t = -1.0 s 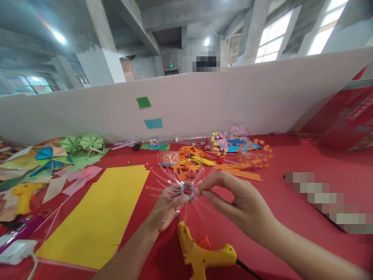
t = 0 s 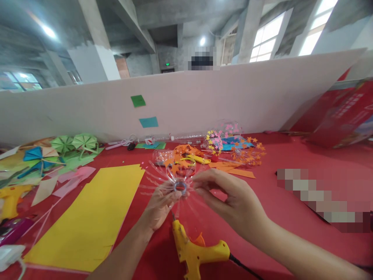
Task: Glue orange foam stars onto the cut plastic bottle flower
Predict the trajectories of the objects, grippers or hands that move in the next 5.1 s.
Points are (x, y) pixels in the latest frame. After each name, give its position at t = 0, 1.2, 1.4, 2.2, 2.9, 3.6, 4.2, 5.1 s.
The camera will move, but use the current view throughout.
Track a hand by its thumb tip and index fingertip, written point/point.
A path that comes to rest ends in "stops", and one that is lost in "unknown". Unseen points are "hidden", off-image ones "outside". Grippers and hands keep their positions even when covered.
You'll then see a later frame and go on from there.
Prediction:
left hand: (182, 193)/(183, 184) (182, 193)/(181, 183) (181, 192)/(180, 181) (185, 193)/(181, 181) (182, 191)/(178, 179) (181, 189)/(178, 179) (177, 188)/(176, 178) (177, 189)/(177, 175)
right hand: (200, 187)/(193, 186) (204, 187)/(199, 184) (204, 187)/(199, 183) (199, 187)/(195, 187) (199, 190)/(193, 196) (208, 188)/(200, 189) (224, 170)/(218, 176) (202, 195)/(195, 197)

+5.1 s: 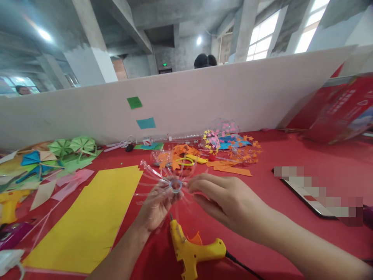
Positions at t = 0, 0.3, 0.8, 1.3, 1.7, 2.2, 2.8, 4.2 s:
left hand: (174, 189)/(174, 175) (172, 187)/(173, 174) (171, 186)/(172, 179) (170, 186)/(170, 181) (172, 188)/(174, 179) (171, 189)/(169, 186) (172, 188)/(173, 178) (172, 187)/(173, 177)
right hand: (196, 194)/(190, 196) (191, 197)/(187, 199) (189, 199)/(185, 201) (196, 194)/(187, 179) (195, 194)/(191, 191) (194, 193)/(188, 190) (196, 196)/(187, 201) (208, 195)/(202, 199)

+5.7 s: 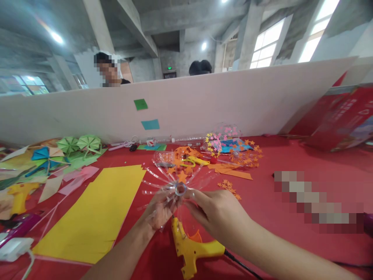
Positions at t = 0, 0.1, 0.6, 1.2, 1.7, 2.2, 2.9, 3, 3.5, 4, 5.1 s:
left hand: (177, 190)/(178, 178) (176, 189)/(178, 177) (173, 187)/(174, 179) (178, 189)/(180, 180) (179, 190)/(181, 183) (177, 189)/(179, 179) (175, 187)/(176, 182) (175, 187)/(176, 182) (176, 187)/(176, 184) (176, 191)/(175, 188) (176, 190)/(179, 183)
right hand: (190, 200)/(186, 199) (190, 199)/(186, 197) (206, 190)/(197, 193) (189, 194)/(187, 198) (188, 198)/(187, 200) (189, 197)/(188, 199) (216, 174)/(208, 174) (216, 173)/(207, 174) (200, 186)/(193, 181) (196, 192)/(192, 191) (200, 192)/(198, 206)

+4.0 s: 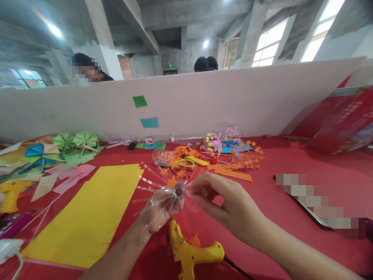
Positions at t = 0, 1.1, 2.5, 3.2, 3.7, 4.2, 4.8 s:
left hand: (175, 192)/(174, 189) (174, 191)/(178, 184) (174, 191)/(174, 185) (173, 190)/(175, 186) (172, 189)/(176, 186) (174, 190)/(175, 193) (178, 194)/(179, 195)
right hand: (196, 196)/(192, 195) (200, 196)/(198, 211) (198, 196)/(197, 203) (201, 195)/(192, 196) (219, 178)/(211, 179) (194, 195)/(188, 196) (192, 200)/(184, 194)

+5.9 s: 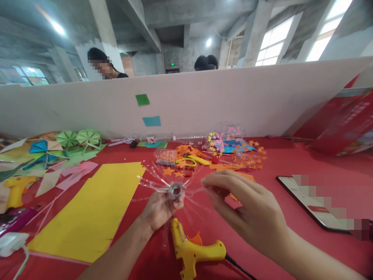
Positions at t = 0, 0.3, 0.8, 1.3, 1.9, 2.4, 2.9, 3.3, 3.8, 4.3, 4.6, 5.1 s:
left hand: (179, 190)/(181, 190) (176, 186)/(181, 190) (177, 184)/(177, 194) (179, 186)/(178, 196) (178, 185)/(177, 194) (178, 186)/(177, 195) (179, 185)/(178, 197) (179, 188)/(178, 197) stops
right hand: (213, 189)/(202, 187) (215, 181)/(207, 183) (204, 192)/(196, 195) (199, 194)/(192, 191) (211, 188)/(205, 191) (196, 202)/(185, 195) (194, 205)/(183, 200) (194, 204)/(185, 199) (196, 204)/(187, 203) stops

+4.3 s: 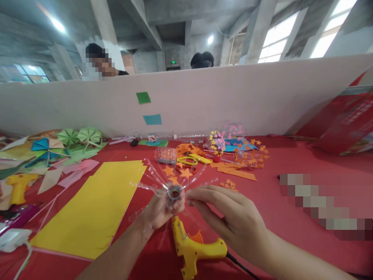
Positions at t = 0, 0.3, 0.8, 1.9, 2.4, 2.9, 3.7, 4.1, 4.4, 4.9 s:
clear cut plastic bottle flower: (174, 194) (172, 192) (173, 192) (174, 193) (174, 193) (174, 193) (174, 184) (180, 183) (190, 187) (192, 186)
left hand: (180, 185)/(178, 192) (178, 183)/(177, 191) (179, 186)/(178, 192) (179, 186)/(179, 194) (180, 184)/(180, 196) (180, 185)/(180, 195) (177, 183)/(176, 182) (175, 179)/(176, 181) (169, 173)/(180, 187) (162, 176)/(165, 181)
right hand: (198, 204)/(187, 201) (198, 203)/(188, 202) (199, 202)/(188, 200) (200, 199)/(188, 188) (203, 200)/(191, 191) (198, 200)/(196, 199) (198, 169)/(190, 167) (197, 171)/(198, 176) (204, 176)/(204, 180) (211, 173)/(207, 174)

